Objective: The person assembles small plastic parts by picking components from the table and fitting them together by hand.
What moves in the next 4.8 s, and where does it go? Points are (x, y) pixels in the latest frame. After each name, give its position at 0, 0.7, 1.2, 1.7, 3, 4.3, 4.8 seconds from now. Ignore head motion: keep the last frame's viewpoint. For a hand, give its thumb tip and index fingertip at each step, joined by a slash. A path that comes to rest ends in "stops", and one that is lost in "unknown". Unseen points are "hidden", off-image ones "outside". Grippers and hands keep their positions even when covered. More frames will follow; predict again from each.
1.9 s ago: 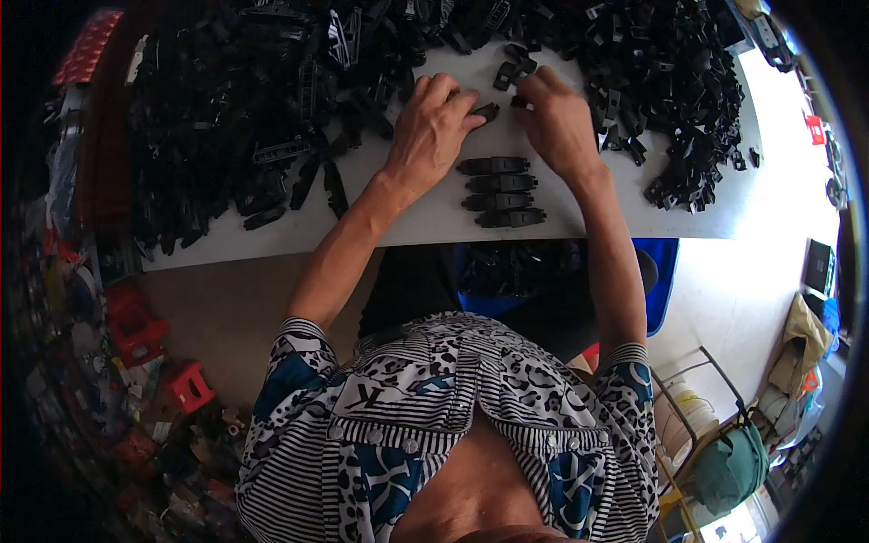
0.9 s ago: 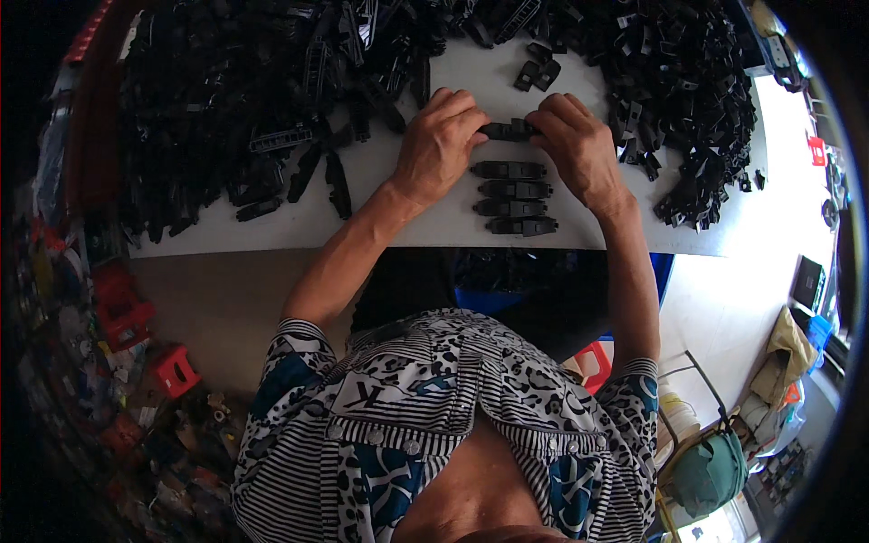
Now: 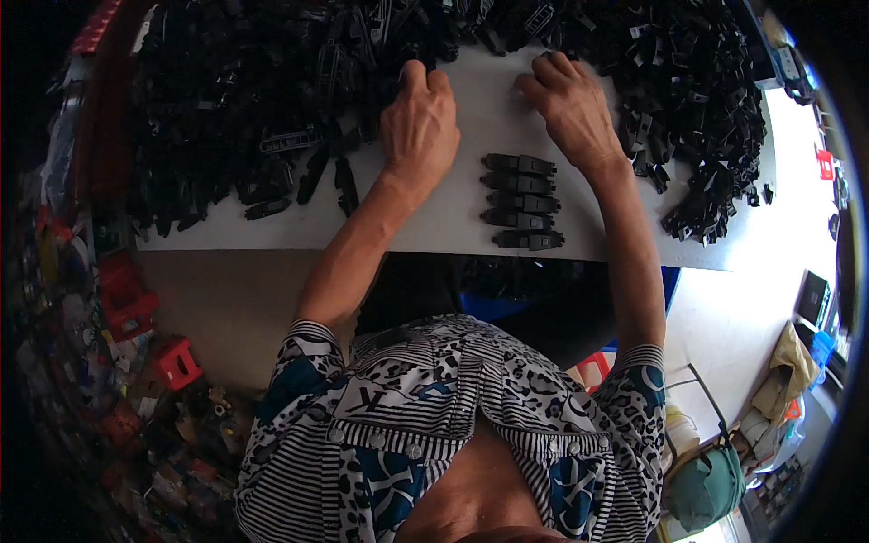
long black plastic part: hidden (499, 105) (506, 111) (514, 98) (513, 154) stops
long black plastic part: hidden hidden hidden hidden hidden (510, 116) (506, 137)
left hand: (439, 105)/(434, 89) (464, 126)/(483, 106) (485, 131)/(493, 107) (512, 95)/(511, 90) (419, 87)/(408, 70) (488, 120)/(489, 99) (471, 126)/(461, 105)
right hand: (540, 95)/(529, 83) (540, 109)/(541, 95) (550, 117)/(532, 69) (525, 101)/(519, 73) (572, 95)/(575, 80) (542, 122)/(549, 108) (538, 135)/(542, 124)

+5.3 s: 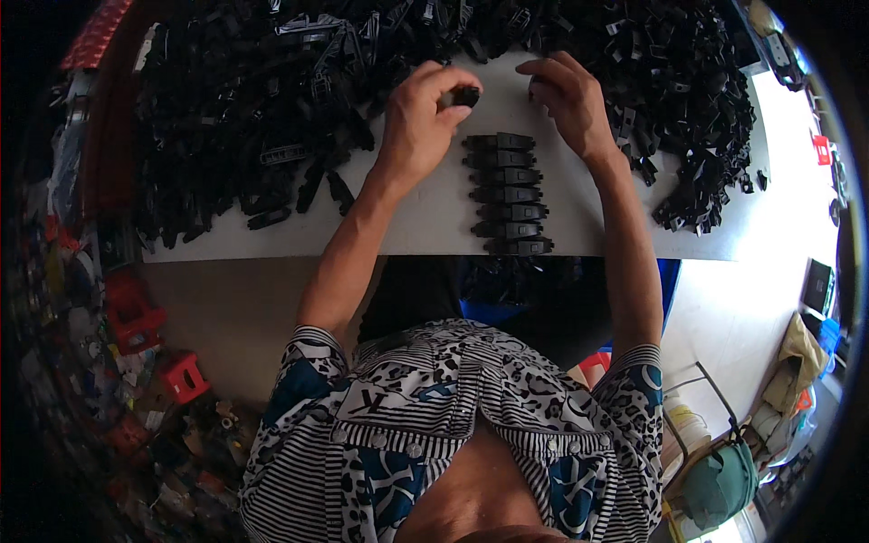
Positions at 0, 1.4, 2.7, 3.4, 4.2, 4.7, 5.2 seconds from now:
long black plastic part: (460, 96) (484, 137) hidden hidden hidden hidden hidden
long black plastic part: hidden hidden (492, 167) (506, 163) (516, 170) (512, 176) (511, 179)
small black plastic clip: hidden hidden (586, 158) (531, 159) (540, 171) hidden hidden
left hand: (460, 106)/(468, 85) (373, 203)/(399, 182) (478, 177)/(479, 155) (495, 170)/(497, 153) (493, 177)/(500, 158) (496, 185)/(501, 165) (496, 186)/(499, 166)
right hand: (540, 92)/(528, 69) (507, 136)/(499, 115) (579, 159)/(594, 156) (551, 169)/(540, 145) (545, 182)/(544, 162) (545, 186)/(546, 176) (540, 193)/(541, 177)

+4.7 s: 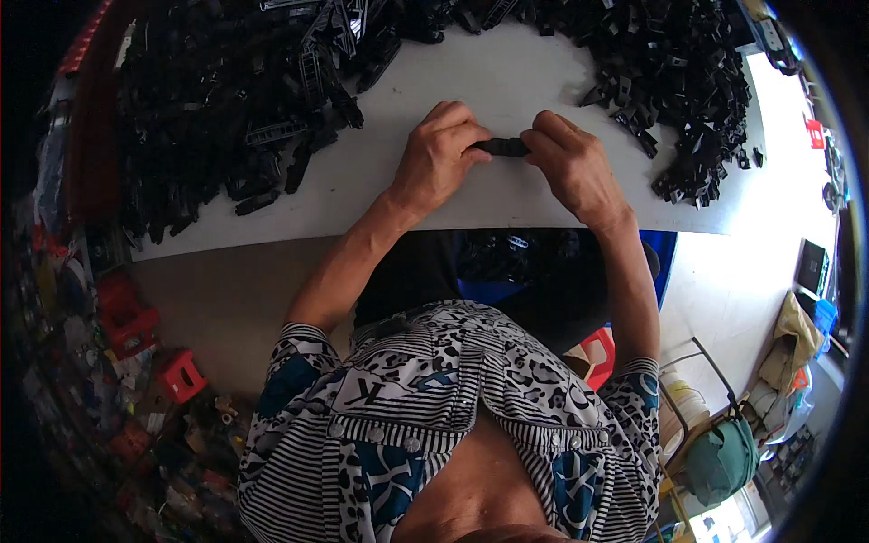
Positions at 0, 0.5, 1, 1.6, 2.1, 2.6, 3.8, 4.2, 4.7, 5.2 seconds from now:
left hand: (483, 157)/(487, 135) (483, 158)/(486, 137) (484, 168)/(485, 147) (452, 190)/(453, 160) (320, 115)/(267, 94) (382, 116)/(339, 78) (509, 180)/(504, 125) (510, 190)/(511, 148) (502, 171)/(523, 133) (498, 156)/(485, 122)
right hand: (535, 156)/(536, 145) (530, 164)/(531, 147) (540, 172)/(541, 154) (536, 235)/(533, 210) (307, 91)/(285, 59) (387, 97)/(383, 68) (607, 61)/(619, 32) (563, 94)/(562, 68) (656, 132)/(674, 114) (611, 107)/(628, 88)

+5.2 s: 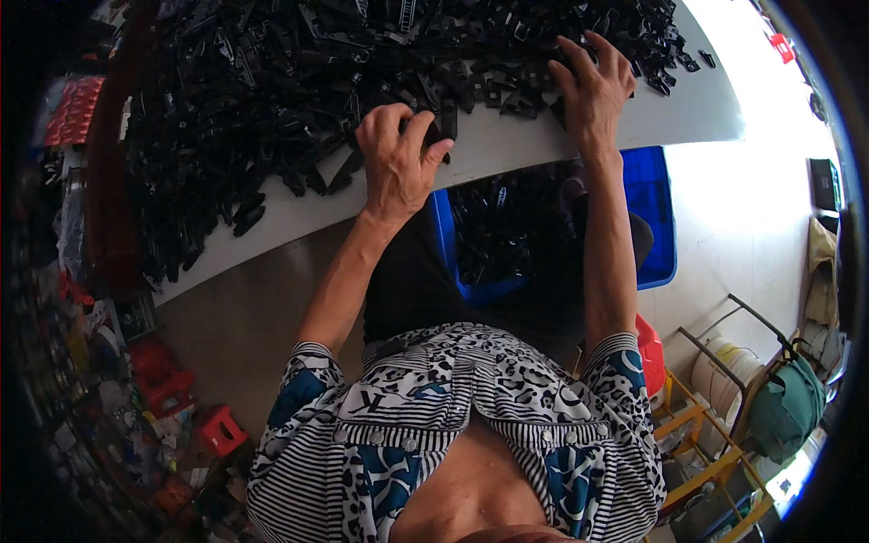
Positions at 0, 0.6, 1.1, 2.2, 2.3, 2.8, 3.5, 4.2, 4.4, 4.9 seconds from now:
long black plastic part: hidden (444, 124) (453, 140) (434, 142) (442, 144) (451, 156) (451, 173) stops
long black plastic part: hidden hidden hidden hidden hidden (409, 143) (420, 151) (437, 151) (437, 148) (440, 128)
small black plastic clip: hidden (527, 96) (528, 105) (488, 126) (485, 133) hidden hidden hidden hidden hidden
small black plastic clip: hidden hidden hidden hidden hidden hidden hidden (508, 76) (490, 89) (461, 121)
left hand: (452, 142)/(432, 114) (431, 148)/(437, 126) (449, 154)/(453, 127) (432, 159)/(437, 133) (436, 165)/(433, 136) (456, 185)/(451, 162) (413, 166)/(404, 138) (422, 158)/(417, 125) (427, 158)/(419, 128) (442, 139)/(432, 111)
right hand: (551, 61)/(560, 37) (520, 105)/(528, 88) (538, 99)/(526, 83) (486, 138)/(486, 116) (485, 144)/(485, 121) (504, 174)/(498, 156) (510, 109)/(493, 89) (509, 92)/(509, 79) (492, 104)/(491, 77) (449, 132)/(445, 109)

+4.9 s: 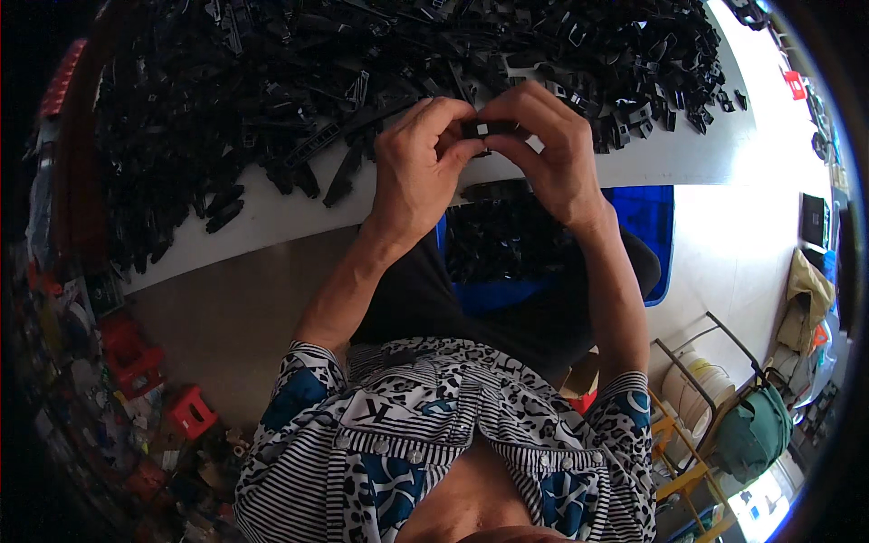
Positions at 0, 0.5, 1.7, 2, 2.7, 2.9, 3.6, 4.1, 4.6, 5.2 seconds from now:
long black plastic part: (478, 129) (487, 152) hidden hidden hidden hidden hidden hidden hidden hidden
long black plastic part: hidden hidden hidden (434, 128) (477, 152) (481, 147) (488, 168) hidden hidden hidden
small black plastic clip: hidden hidden hidden hidden (528, 145) (511, 145) hidden hidden hidden hidden
left hand: (480, 141)/(474, 111) (459, 171)/(462, 147) (433, 173)/(423, 148) (427, 148)/(420, 123) (459, 164)/(458, 139) (461, 166)/(460, 141) (470, 178)/(487, 156) (469, 126)/(477, 122) (481, 149)/(475, 124) (476, 126)/(470, 104)
right hand: (491, 137)/(492, 112) (516, 159)/(515, 135) (543, 174)/(549, 161) (561, 132)/(563, 115) (522, 152)/(526, 128) (507, 156)/(508, 129) (505, 174)/(508, 154) (524, 126)/(530, 107) (538, 154)/(540, 118) (530, 142)/(542, 120)

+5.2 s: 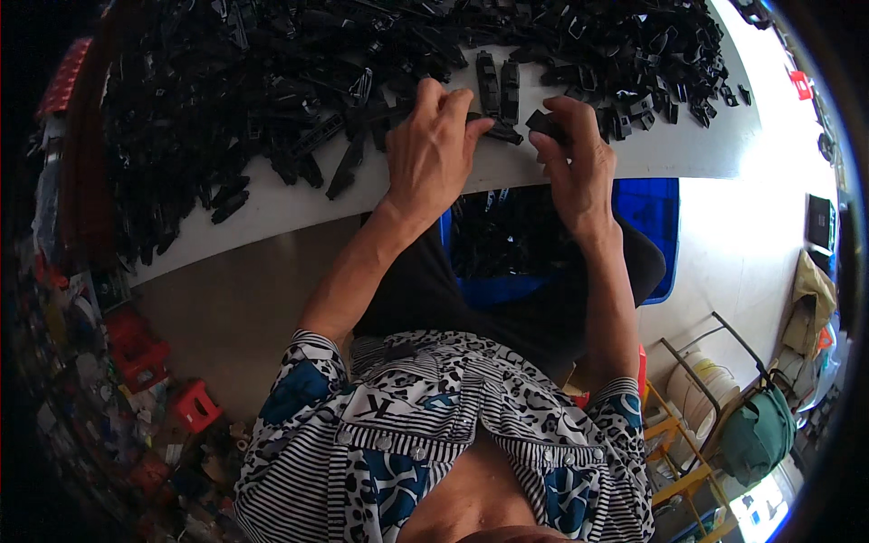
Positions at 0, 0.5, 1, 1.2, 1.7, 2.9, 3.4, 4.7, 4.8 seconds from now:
long black plastic part: (494, 129) (488, 146) (485, 159) (499, 194) hidden hidden hidden hidden hidden
long black plastic part: (511, 90) (511, 90) (511, 90) (511, 90) (507, 103) (494, 135) (495, 147) (504, 174) (504, 174)
long black plastic part: (487, 83) (487, 83) (487, 83) (487, 83) (487, 83) (487, 83) (487, 83) (518, 128) (517, 128)
small black plastic clip: (546, 126) (515, 144) hidden hidden hidden hidden hidden hidden hidden
small black plastic clip: hidden hidden hidden hidden (557, 113) (524, 133) hidden hidden hidden
left hand: (478, 120)/(472, 99) (467, 157)/(470, 131) (469, 168)/(471, 150) (485, 158)/(471, 142) (486, 124)/(483, 103) (466, 148)/(471, 124) (480, 159)/(483, 138) (490, 138)/(493, 118) (489, 138)/(494, 119)
right hand: (531, 136)/(543, 114) (518, 154)/(524, 131) (503, 175)/(508, 160) (539, 147)/(548, 132) (575, 117)/(570, 103) (527, 144)/(527, 119) (510, 159)/(516, 141) (549, 142)/(549, 118) (549, 140)/(549, 118)

